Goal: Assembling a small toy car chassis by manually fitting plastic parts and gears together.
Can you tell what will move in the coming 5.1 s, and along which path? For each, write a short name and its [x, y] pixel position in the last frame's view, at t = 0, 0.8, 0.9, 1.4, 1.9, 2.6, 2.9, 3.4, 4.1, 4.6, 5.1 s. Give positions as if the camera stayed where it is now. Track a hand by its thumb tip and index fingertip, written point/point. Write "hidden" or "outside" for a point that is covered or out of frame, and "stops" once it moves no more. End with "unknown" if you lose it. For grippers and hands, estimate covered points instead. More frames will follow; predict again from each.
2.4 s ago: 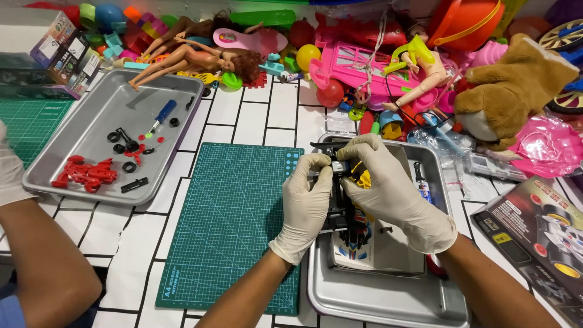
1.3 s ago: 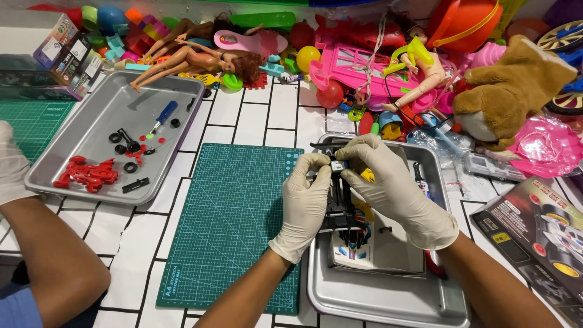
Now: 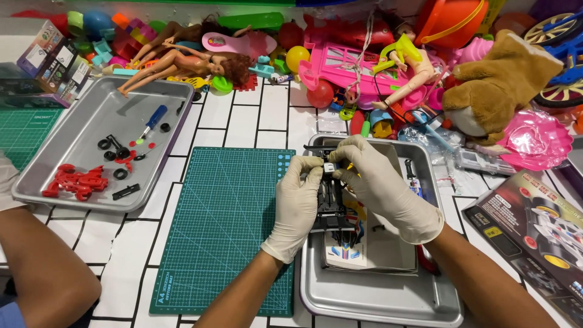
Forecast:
left hand: [321, 169]/[320, 167] [316, 163]/[316, 160] [316, 163]/[315, 158] [315, 164]/[310, 150] [320, 163]/[310, 155] [321, 164]/[313, 159] [327, 164]/[320, 157] stops
right hand: [335, 170]/[335, 158] [331, 169]/[331, 154] [334, 164]/[333, 153] [339, 161]/[333, 152] [333, 165]/[330, 154] [335, 161]/[333, 155] [338, 160]/[339, 156] [335, 160]/[337, 154] [339, 160]/[343, 146] [333, 168]/[338, 157] [337, 164]/[339, 157]

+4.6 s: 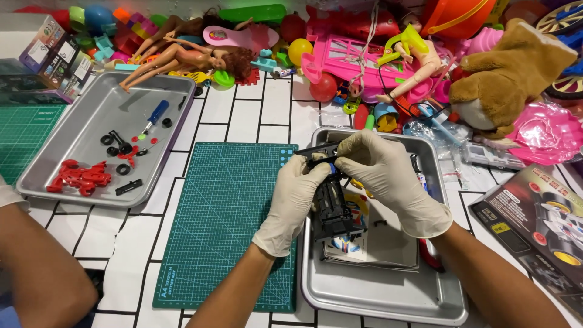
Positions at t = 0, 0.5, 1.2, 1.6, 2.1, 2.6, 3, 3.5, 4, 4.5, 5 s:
black toy car chassis: [330, 192] [330, 193] [333, 193] [335, 183] [322, 182] [321, 177] [303, 160] [289, 158] [276, 169] [293, 163] [289, 163]
yellow car body shell: [360, 185] [360, 185] [360, 185] [360, 185] [360, 185] [359, 177] [357, 182] [338, 188] [323, 209] stops
left hand: [330, 168]/[325, 155] [330, 163]/[325, 154] [336, 166]/[329, 155] [331, 163]/[327, 157] [324, 156]/[318, 153] [318, 168]/[313, 148] [297, 157]/[284, 127] [281, 150]/[269, 130] [266, 167]/[261, 145] [280, 161]/[274, 133] [280, 158]/[282, 125]
right hand: [337, 164]/[341, 152] [340, 159]/[342, 152] [335, 167]/[342, 156] [339, 154]/[353, 145] [368, 171]/[369, 154] [369, 182]/[372, 158] [363, 160]/[364, 155] [341, 181]/[339, 174] [370, 152]/[360, 147] [351, 149]/[354, 146] [343, 160]/[348, 154]

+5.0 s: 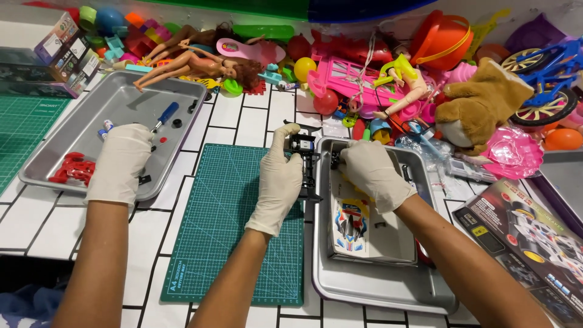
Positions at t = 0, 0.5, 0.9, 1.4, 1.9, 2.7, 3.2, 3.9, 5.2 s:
right hand: [343, 169]/[347, 163] [343, 165]/[349, 160] [347, 161]/[350, 162] [348, 159]/[349, 160] [342, 165]/[348, 161] [340, 173]/[346, 170] [356, 176]/[359, 172] [354, 185]/[363, 179] [350, 193]/[350, 187]

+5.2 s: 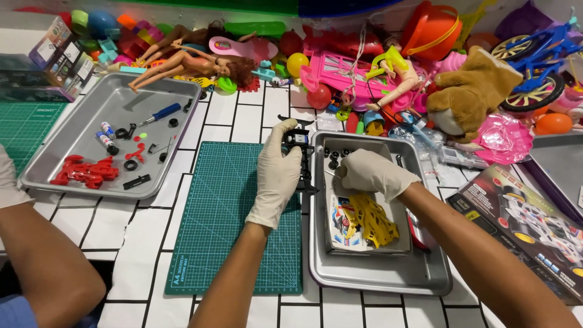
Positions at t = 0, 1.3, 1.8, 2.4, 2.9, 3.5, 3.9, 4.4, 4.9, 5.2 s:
black toy car chassis: [300, 157] [315, 163] [336, 175] [336, 183] [344, 192] [351, 199] stops
small green gear: hidden hidden hidden hidden hidden hidden [363, 153] [352, 156] stops
left hand: [296, 149]/[297, 121] [310, 158]/[318, 139] [331, 171]/[334, 145] [334, 171]/[333, 156] [334, 169]/[335, 157] [351, 161]/[353, 159] [341, 158]/[343, 168] [349, 164]/[355, 156] stops
right hand: [345, 184]/[344, 179] [353, 169]/[358, 159] [374, 150]/[373, 145] [362, 176]/[364, 172] [355, 185]/[353, 179] [347, 173]/[350, 168] [358, 159]/[355, 148] stops

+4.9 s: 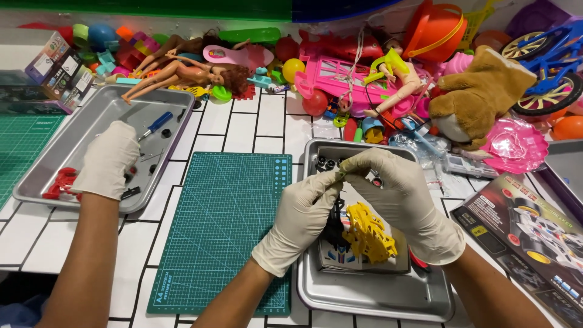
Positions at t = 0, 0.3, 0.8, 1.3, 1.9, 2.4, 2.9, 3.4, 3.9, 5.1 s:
left hand: [336, 182]/[343, 170] [335, 181]/[343, 171] [336, 179]/[345, 178] [339, 180]/[348, 181] [338, 178]/[346, 176] [340, 180]/[348, 182] [333, 178]/[341, 174] [339, 176]/[340, 164] [337, 179]/[335, 164] [334, 171]/[332, 153]
right hand: [344, 172]/[342, 166] [343, 172]/[340, 166] [339, 173]/[335, 170] [344, 172]/[337, 171] [339, 174]/[335, 166] [342, 174]/[338, 176] [346, 170]/[344, 156] [339, 169]/[342, 170] [342, 179]/[339, 180] [342, 173]/[339, 171]

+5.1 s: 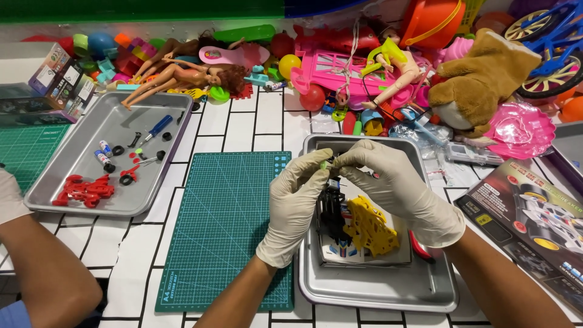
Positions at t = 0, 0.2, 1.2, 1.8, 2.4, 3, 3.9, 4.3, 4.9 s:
black toy car chassis: [332, 208] [332, 208] [329, 204] [330, 205] [331, 203] [327, 198] [331, 183] stops
small green gear: [325, 165] [326, 163] [325, 178] [324, 174] [323, 170] [322, 171] [324, 157] [323, 162] [320, 163]
left hand: [330, 166]/[327, 148] [333, 170]/[322, 143] [318, 190]/[309, 194] [326, 177]/[329, 165] [321, 182]/[315, 160] [314, 183]/[308, 191] [322, 174]/[319, 145] [323, 173]/[321, 144] [323, 171]/[317, 149]
right hand: [339, 167]/[336, 165] [341, 164]/[338, 164] [336, 181]/[334, 177] [334, 178]/[330, 174] [342, 172]/[337, 168] [339, 178]/[338, 175] [345, 161]/[341, 158] [346, 161]/[343, 160] [352, 155]/[342, 156]

